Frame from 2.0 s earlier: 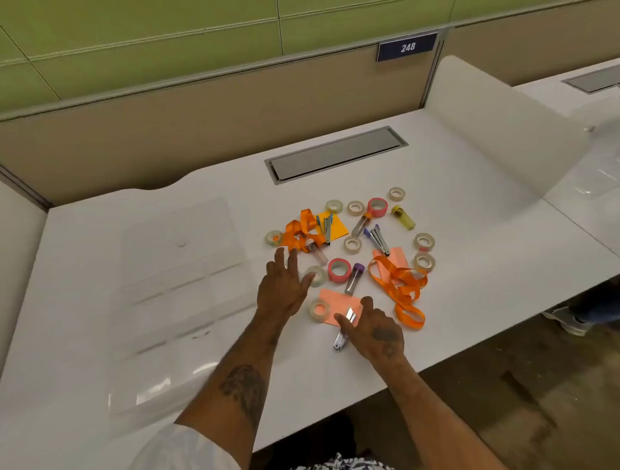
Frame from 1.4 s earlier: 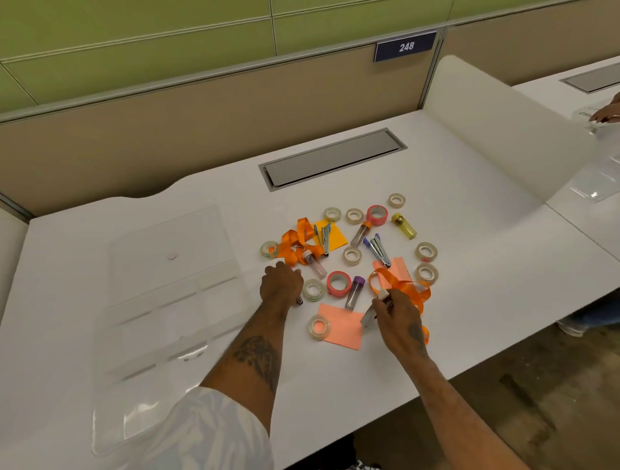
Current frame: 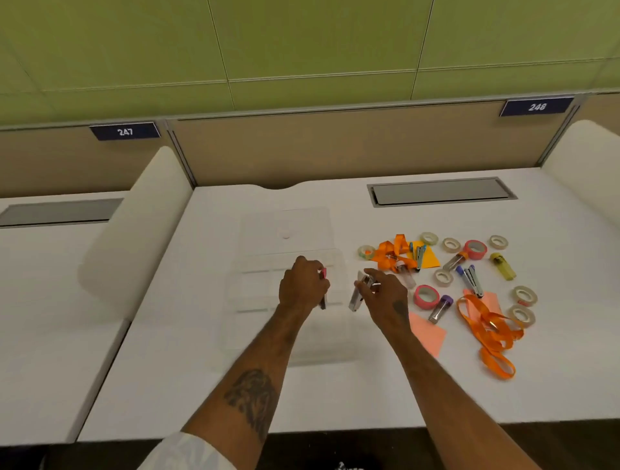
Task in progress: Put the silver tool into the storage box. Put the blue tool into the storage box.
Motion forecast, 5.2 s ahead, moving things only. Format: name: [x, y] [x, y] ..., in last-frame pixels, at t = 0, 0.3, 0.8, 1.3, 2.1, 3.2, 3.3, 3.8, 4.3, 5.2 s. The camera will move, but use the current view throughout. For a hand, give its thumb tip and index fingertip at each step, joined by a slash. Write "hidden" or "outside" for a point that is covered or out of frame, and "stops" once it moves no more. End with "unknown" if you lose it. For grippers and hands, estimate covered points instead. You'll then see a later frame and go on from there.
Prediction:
silver stapler: [358, 293] [347, 305] [341, 321] [333, 319] stops
silver stapler with red tip: [324, 289] [323, 311] [322, 330] [319, 322] stops
light blue stapler: [418, 255] [418, 255] [418, 255] [418, 255] [418, 255] [418, 255] [418, 255] [418, 255] [423, 252] [389, 225]
dark blue stapler: [469, 279] [469, 279] [469, 279] [469, 279] [469, 279] [469, 279] [469, 279] [469, 279] [480, 267] [427, 254]
left hand: [325, 279]/[321, 272] [322, 303]/[322, 302] [317, 308]/[313, 305] [308, 290]/[296, 262] [332, 288]/[317, 253] [436, 261]/[423, 234] [438, 261]/[425, 233] [435, 251]/[418, 237] [429, 254]/[417, 245] [394, 223]/[384, 219]
right hand: [359, 281]/[365, 271] [345, 294]/[351, 284] [333, 314]/[339, 303] [341, 305]/[346, 290] [357, 293]/[378, 263] [462, 274]/[473, 263] [465, 276]/[476, 264] [469, 271]/[471, 261] [481, 263]/[484, 256] [428, 245]/[429, 242]

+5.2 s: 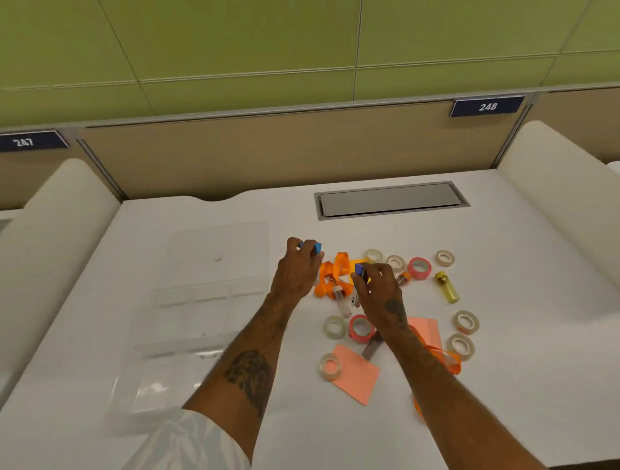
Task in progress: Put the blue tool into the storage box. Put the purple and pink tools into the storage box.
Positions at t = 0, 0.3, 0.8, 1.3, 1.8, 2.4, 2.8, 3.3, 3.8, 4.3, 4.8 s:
light blue stapler: [318, 250] [261, 280] [237, 335] [248, 358] [255, 363] stops
dark blue stapler: [357, 283] [302, 299] [257, 333] [257, 352] [261, 360] stops
purple-capped tube: [373, 346] [373, 346] [373, 346] [373, 346] [373, 346] [373, 346] [373, 346] [373, 346] [373, 346] [373, 346] [385, 322]
pink-capped tube: [342, 300] [342, 300] [342, 300] [342, 300] [342, 300] [342, 300] [342, 300] [342, 300] [342, 300] [342, 300] [324, 293]
left hand: [319, 251]/[312, 244] [259, 269]/[253, 265] [234, 333]/[228, 331] [242, 355]/[229, 354] [222, 335]/[209, 303] [217, 344]/[196, 305] [229, 350]/[213, 305] [285, 333]/[272, 292] [339, 317]/[324, 281] [352, 301]/[333, 283] [353, 296]/[332, 282]
right hand: [355, 276]/[359, 271] [299, 290]/[301, 284] [248, 330]/[254, 320] [248, 342]/[254, 334] [247, 342]/[255, 340] [234, 341]/[261, 298] [250, 351]/[279, 308] [313, 344]/[339, 311] [364, 333]/[384, 314] [357, 336]/[379, 321] [377, 335]/[384, 319]

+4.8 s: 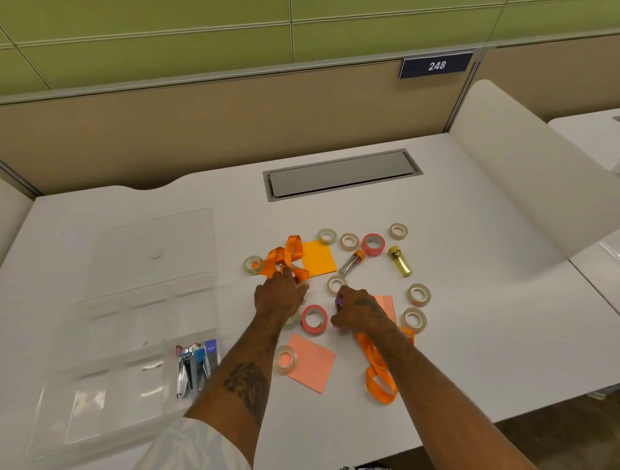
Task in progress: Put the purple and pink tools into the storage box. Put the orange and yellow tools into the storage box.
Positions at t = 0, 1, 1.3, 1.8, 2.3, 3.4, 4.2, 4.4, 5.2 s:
purple-capped tube: [340, 305] [266, 268] [217, 287] [203, 298] [205, 304] hidden [193, 315] stops
pink-capped tube: [272, 282] [221, 267] [181, 285] [181, 301] [207, 308] stops
left hand: [307, 282]/[285, 269] [229, 270]/[218, 259] [183, 285]/[175, 265] [178, 315]/[171, 290] [169, 313]/[161, 293] [180, 311]/[167, 267] [331, 271]/[316, 236] [351, 266]/[337, 232] [361, 267]/[353, 240]
right hand: [332, 319]/[340, 301] [260, 267]/[262, 258] [209, 285]/[215, 269] [194, 297]/[199, 283] [194, 307]/[200, 292] [218, 304]/[249, 268] [366, 274]/[382, 250] [385, 268]/[398, 248] [398, 259]/[399, 239]

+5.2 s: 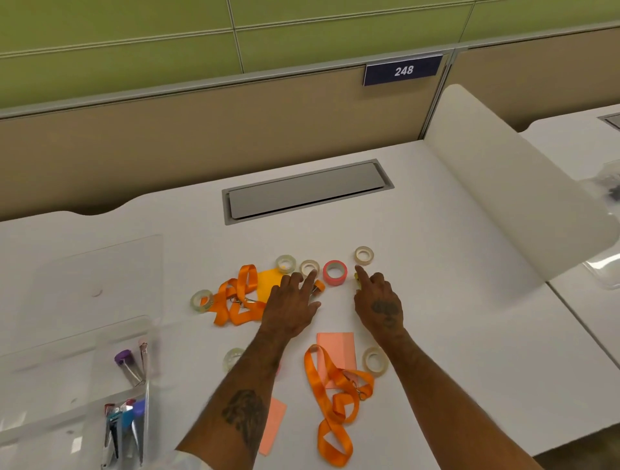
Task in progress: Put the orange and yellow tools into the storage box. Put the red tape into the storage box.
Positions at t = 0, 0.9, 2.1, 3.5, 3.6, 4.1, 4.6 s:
orange-capped tube: [317, 289] [276, 277] [102, 352] [112, 358] stops
yellow tube: [357, 279] [329, 275] [130, 339] [135, 362] stops
left hand: [319, 301]/[310, 270] [276, 292]/[271, 270] [97, 370]/[87, 346] [50, 394]/[42, 335] [54, 394]/[45, 335] [141, 376]/[126, 327] [220, 355]/[203, 309]
right hand: [360, 291]/[361, 267] [322, 290]/[327, 266] [109, 361]/[114, 332] [84, 375]/[130, 313] [86, 377]/[134, 314] [157, 378]/[203, 322] [255, 338]/[281, 299]

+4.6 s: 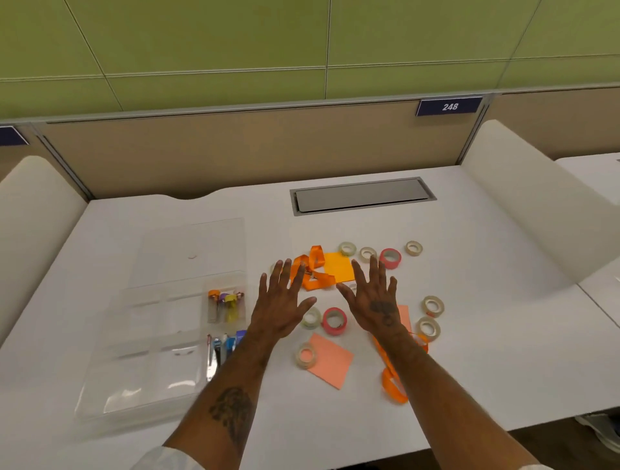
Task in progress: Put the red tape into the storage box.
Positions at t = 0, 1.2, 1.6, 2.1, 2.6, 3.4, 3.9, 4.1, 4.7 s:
red tape roll: [334, 321] [334, 321] [337, 320] [308, 304] [211, 323] [175, 376] [171, 373] stops
red tape roll: [389, 258] [386, 259] [394, 248] [352, 259] [269, 287] [200, 327] [186, 341] [187, 348] [187, 348]
left hand: [313, 297]/[300, 262] [351, 325]/[331, 297] [344, 330]/[340, 300] [321, 311]/[311, 286] [214, 336]/[210, 307] [172, 392]/[169, 348] [152, 385]/[141, 337] [153, 384]/[141, 332] [153, 364]/[140, 309]
right hand: [342, 286]/[358, 263] [387, 260]/[388, 242] [389, 249]/[401, 236] [349, 261]/[352, 248] [257, 299]/[267, 275] [174, 342]/[189, 312] [159, 352]/[172, 313] [169, 337]/[185, 303] [191, 330]/[212, 294]

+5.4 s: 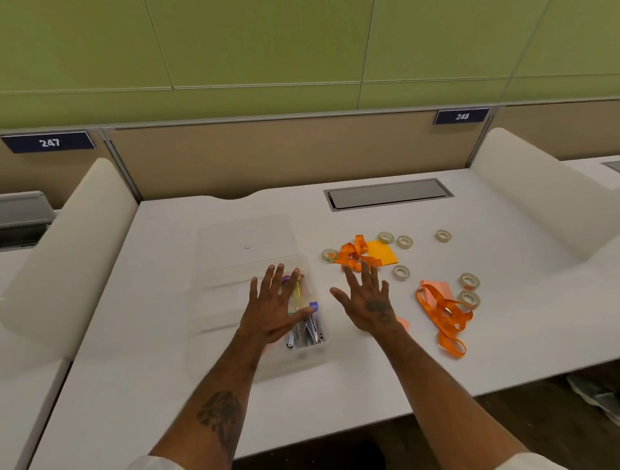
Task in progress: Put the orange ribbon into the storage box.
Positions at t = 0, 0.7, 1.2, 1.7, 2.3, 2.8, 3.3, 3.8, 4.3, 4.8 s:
orange ribbon lanyard: [444, 316] [444, 316] [443, 315] [431, 271] [359, 211] [257, 211] [256, 225] [231, 242] [240, 246] [247, 274]
left hand: [309, 308]/[293, 268] [434, 321]/[412, 281] [453, 351]/[452, 330] [415, 271]/[412, 272] [343, 184]/[347, 181] [252, 188]/[256, 165] [244, 244]/[253, 246] [227, 234]/[232, 225] [224, 241]/[220, 234] [218, 276]/[212, 266]
right hand: [334, 288]/[348, 264] [456, 302]/[449, 285] [460, 303]/[454, 294] [462, 246]/[459, 252] [363, 187]/[364, 202] [252, 188]/[257, 189] [257, 189]/[262, 175] [232, 233]/[227, 239] [240, 245]/[242, 242] [257, 269]/[262, 272]

